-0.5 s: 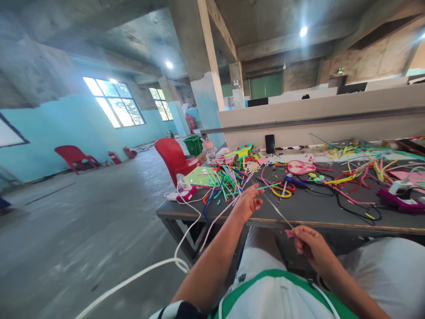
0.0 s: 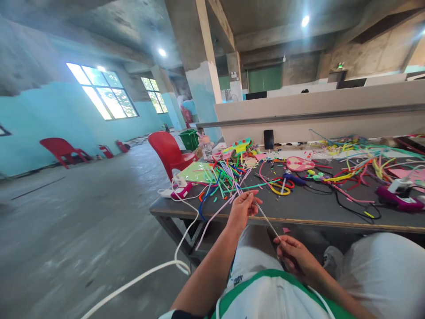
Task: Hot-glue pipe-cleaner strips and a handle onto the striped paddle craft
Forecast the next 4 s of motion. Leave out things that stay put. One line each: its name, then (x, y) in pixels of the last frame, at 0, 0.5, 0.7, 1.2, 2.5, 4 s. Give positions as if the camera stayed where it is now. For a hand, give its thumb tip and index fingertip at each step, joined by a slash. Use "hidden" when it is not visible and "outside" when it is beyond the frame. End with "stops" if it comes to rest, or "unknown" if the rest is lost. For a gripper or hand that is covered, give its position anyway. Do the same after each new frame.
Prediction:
left hand: (254, 194)/(257, 192) (258, 201)/(261, 199) (259, 202)/(261, 200) (262, 203)/(265, 202) (252, 196)/(247, 188) (247, 191)/(244, 188)
right hand: (281, 240)/(275, 242) (281, 243)/(276, 244) (281, 244)/(277, 245) (281, 247)/(279, 249) (279, 248)/(275, 252) (280, 248)/(275, 252)

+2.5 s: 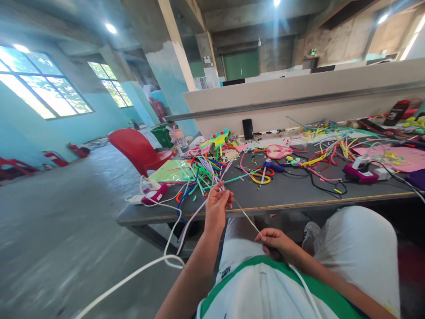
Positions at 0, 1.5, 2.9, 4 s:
thin metal wire: (243, 212) (243, 212) (250, 217) (247, 204)
left hand: (230, 191)/(225, 183) (224, 186)/(222, 184) (241, 199)/(241, 197) (246, 200)/(244, 195)
right hand: (261, 237)/(258, 240) (262, 237)/(258, 241) (263, 230)/(259, 234) (265, 225)/(265, 229)

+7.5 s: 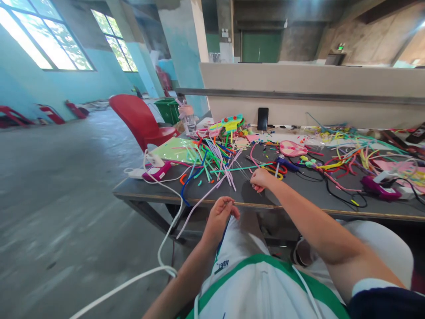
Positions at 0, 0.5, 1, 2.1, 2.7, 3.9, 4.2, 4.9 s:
thin metal wire: (248, 176) (253, 175) (255, 177) (253, 178) (253, 179) (264, 177) stops
left hand: (232, 202)/(233, 202) (241, 204)/(241, 205) (251, 207)/(253, 209) (254, 211)/(254, 213) (255, 211)/(255, 213) (247, 189)/(241, 181) (261, 220)/(260, 217) (261, 218)/(258, 219)
right hand: (247, 184)/(249, 186) (257, 188)/(257, 186) (252, 199)/(254, 197) (251, 199)/(253, 199) (252, 199)/(254, 198) (260, 192)/(262, 193) (263, 191)/(264, 193) (260, 198)/(262, 199)

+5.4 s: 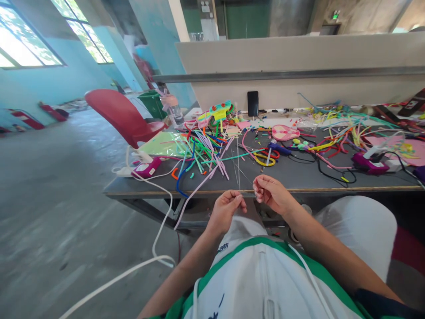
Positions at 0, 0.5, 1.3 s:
thin metal wire: (238, 168) (243, 168) (273, 169)
left hand: (243, 197)/(241, 197) (246, 199)/(245, 201) (258, 212)/(257, 214)
right hand: (257, 180)/(256, 184) (257, 199)/(261, 189) (256, 193)/(255, 194)

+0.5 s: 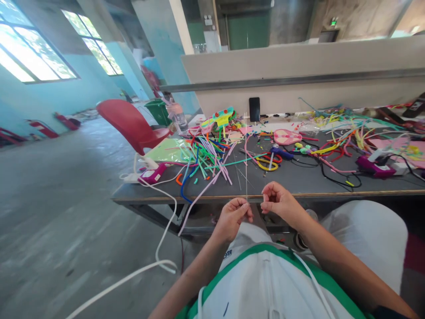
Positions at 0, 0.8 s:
thin metal wire: (246, 173) (276, 174)
left hand: (249, 204)/(248, 206) (262, 218)/(260, 220)

